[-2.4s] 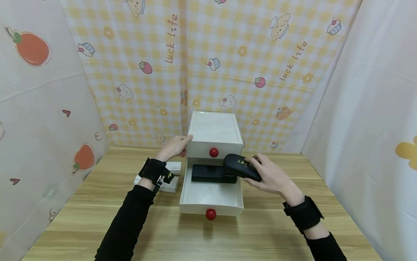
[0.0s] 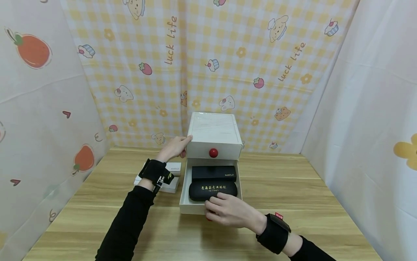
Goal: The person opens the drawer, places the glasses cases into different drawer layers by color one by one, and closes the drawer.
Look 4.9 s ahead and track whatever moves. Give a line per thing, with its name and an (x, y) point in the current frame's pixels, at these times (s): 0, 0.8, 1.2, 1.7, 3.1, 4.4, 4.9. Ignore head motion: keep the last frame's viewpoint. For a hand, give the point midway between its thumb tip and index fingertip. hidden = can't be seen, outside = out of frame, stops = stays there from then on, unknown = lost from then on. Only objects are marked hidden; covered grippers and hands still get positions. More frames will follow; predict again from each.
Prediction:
white drawer with red knob: (211, 194) (211, 193) (212, 182) (207, 172) (207, 166) (212, 166) (212, 166)
left hand: (188, 143) (188, 143) (188, 144) (188, 143) (188, 143) (188, 143) (185, 154)
right hand: (205, 213) (204, 213) (207, 194) (207, 178) (208, 169) (238, 142) (236, 146)

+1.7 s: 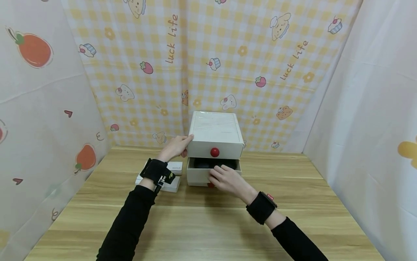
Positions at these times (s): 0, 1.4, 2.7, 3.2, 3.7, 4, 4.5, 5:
white drawer with red knob: (208, 172) (209, 165) (214, 165) stops
left hand: (190, 142) (189, 143) (189, 143) (187, 153) (208, 186) (208, 186) (208, 186) (209, 193)
right hand: (208, 177) (209, 169) (240, 142) (237, 146) stops

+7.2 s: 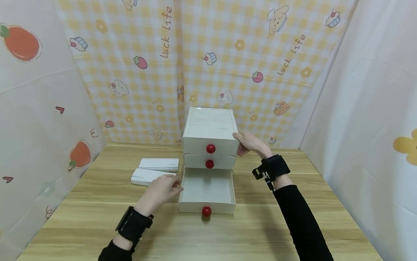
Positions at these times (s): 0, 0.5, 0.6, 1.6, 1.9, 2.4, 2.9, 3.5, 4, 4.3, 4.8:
white rectangular glasses case: (152, 178) (154, 179) (154, 178) (155, 179) (154, 175) (174, 172) (196, 175) (207, 178) stops
left hand: (179, 189) (165, 182) (163, 182) (162, 181) (160, 177) (179, 174) (204, 179) (213, 178) (211, 181) (213, 183) (209, 178)

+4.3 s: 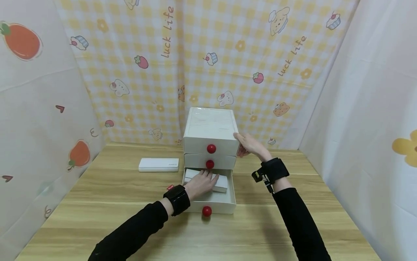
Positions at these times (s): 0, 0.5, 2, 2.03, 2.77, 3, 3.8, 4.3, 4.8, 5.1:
white rectangular glasses case: (159, 165) (159, 165) (159, 165) (159, 165) (161, 164) (161, 164) (161, 169) (162, 171) (185, 179) (200, 182)
left hand: (213, 183) (209, 177) (180, 171) (178, 170) (165, 165) (164, 166) (163, 167) (164, 170) (187, 181) (203, 185)

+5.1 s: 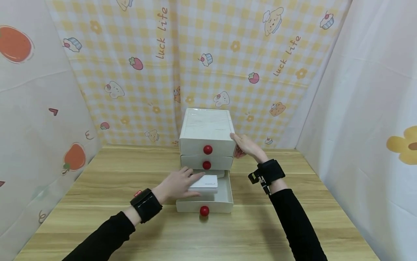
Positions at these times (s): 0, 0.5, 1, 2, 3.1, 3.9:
white drawer with red knob: (205, 195) (205, 195) (205, 195) (206, 194) (204, 195) (205, 186)
white rectangular glasses case: (195, 183) (206, 188) (204, 188) (203, 184) stops
left hand: (199, 186) (212, 189) (208, 190) (209, 213) (204, 212) (202, 197)

